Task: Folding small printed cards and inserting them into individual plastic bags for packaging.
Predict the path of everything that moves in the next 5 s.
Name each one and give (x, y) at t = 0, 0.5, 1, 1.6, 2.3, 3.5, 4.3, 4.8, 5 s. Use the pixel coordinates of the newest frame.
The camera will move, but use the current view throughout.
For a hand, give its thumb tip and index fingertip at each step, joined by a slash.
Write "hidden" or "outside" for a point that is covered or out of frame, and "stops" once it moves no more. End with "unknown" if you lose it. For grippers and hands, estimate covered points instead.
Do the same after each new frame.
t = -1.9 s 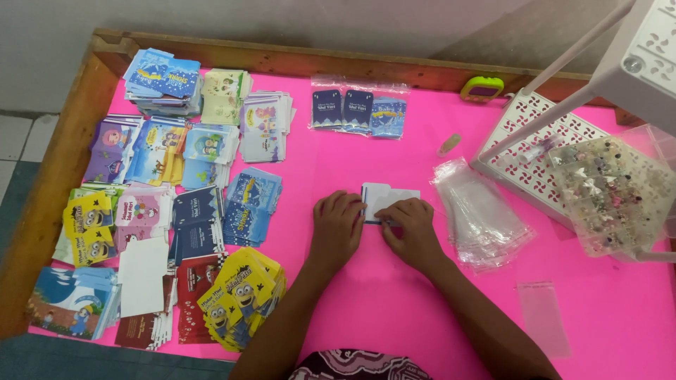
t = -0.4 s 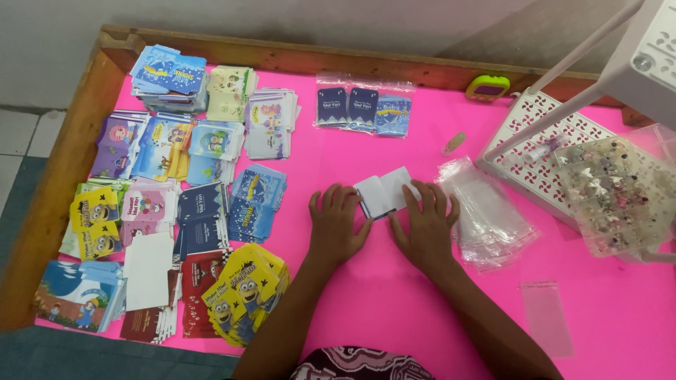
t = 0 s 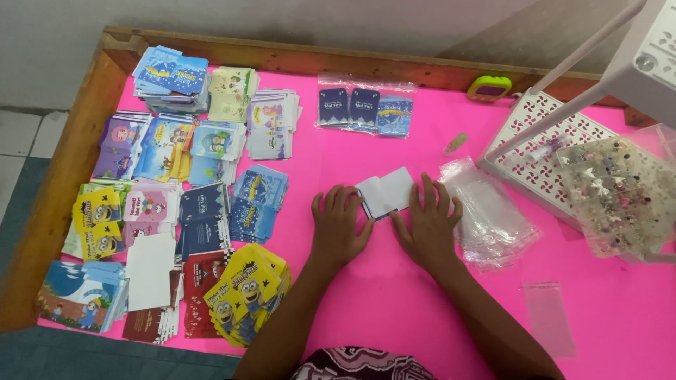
navy blue printed card envelope with white inside: (387, 193) (381, 191) (381, 201) (382, 201) (382, 201) (380, 206) stops
right hand: (391, 212)/(413, 189) (395, 214)/(404, 184) (387, 221)/(379, 209) (386, 226)/(377, 217) (392, 227)/(375, 209) (395, 222)/(384, 208) (397, 226)/(384, 213) stops

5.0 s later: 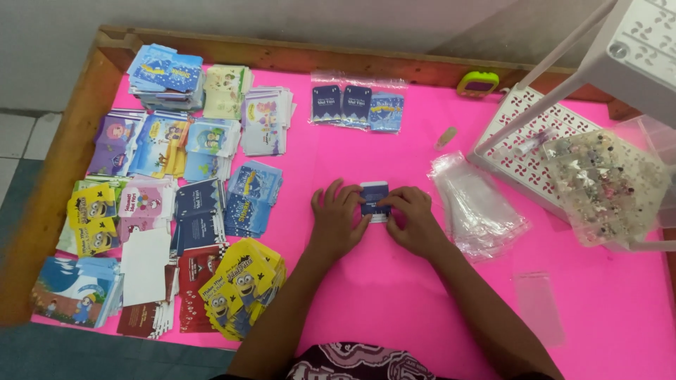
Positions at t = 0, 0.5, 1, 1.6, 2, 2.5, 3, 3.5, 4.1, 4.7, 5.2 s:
right hand: (390, 220)/(380, 207) (391, 220)/(380, 207) (391, 219)/(382, 208) (393, 220)/(393, 208) (392, 221)/(389, 194) (392, 220)/(390, 209) (392, 222)/(396, 223) (394, 219)/(395, 216) (395, 212)/(391, 210) stops

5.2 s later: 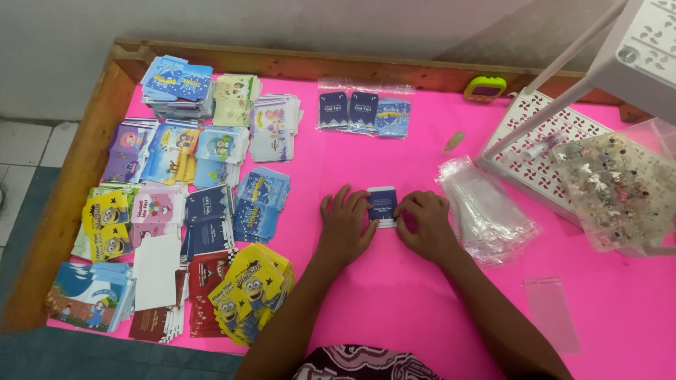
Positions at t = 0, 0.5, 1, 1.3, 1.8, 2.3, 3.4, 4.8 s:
left hand: (374, 222)/(369, 210) (374, 221)/(369, 210) (377, 223)/(368, 210) (365, 225)/(379, 205) (376, 221)/(379, 211) (375, 221)/(373, 190) (381, 224)/(380, 210) (372, 221)/(380, 202)
right hand: (401, 220)/(399, 218) (399, 224)/(396, 207) (403, 224)/(392, 199) (403, 220)/(388, 202) (390, 221)/(394, 199) (400, 215)/(398, 207) (392, 219)/(390, 204) (401, 225)/(388, 202)

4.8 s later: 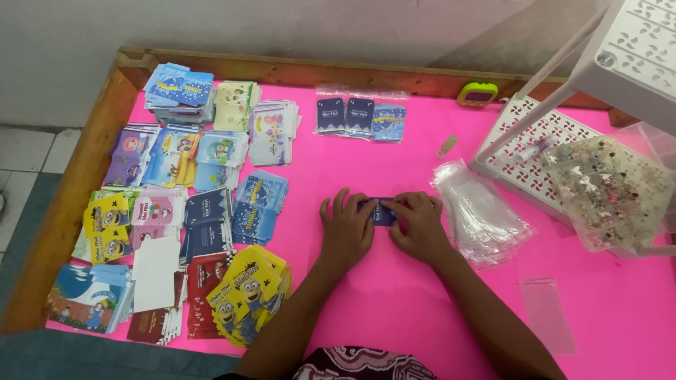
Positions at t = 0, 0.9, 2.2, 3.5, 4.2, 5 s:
left hand: (368, 222)/(376, 203) (362, 224)/(373, 206) (368, 220)/(371, 206) (368, 214)/(367, 187) (368, 220)/(366, 204) (367, 214)/(365, 208)
right hand: (396, 226)/(384, 204) (392, 227)/(385, 206) (383, 221)/(391, 206) (389, 218)/(385, 199) (377, 232)/(377, 210) (390, 222)/(388, 199)

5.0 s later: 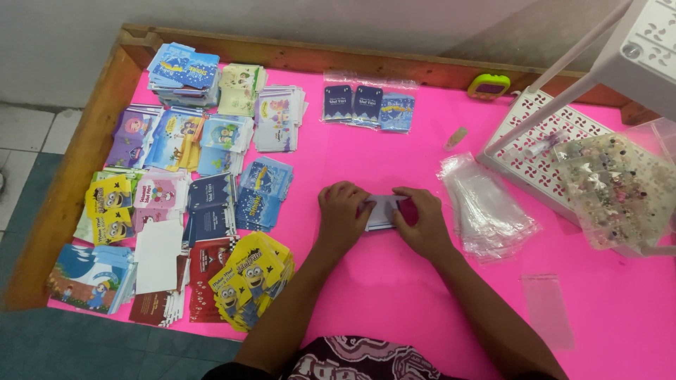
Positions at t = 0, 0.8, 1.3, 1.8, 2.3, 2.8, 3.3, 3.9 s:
left hand: (372, 204)/(370, 199) (365, 200)/(367, 193) (374, 199)/(372, 191) (372, 200)/(374, 192) (372, 200)/(374, 193) (374, 199)/(375, 193) (351, 202)/(375, 193) (378, 212)/(378, 199)
right hand: (395, 213)/(394, 190) (402, 205)/(396, 198) (406, 201)/(402, 194) (404, 199)/(399, 192) (407, 200)/(398, 192) (406, 200)/(398, 189) (415, 205)/(396, 197) (386, 215)/(388, 204)

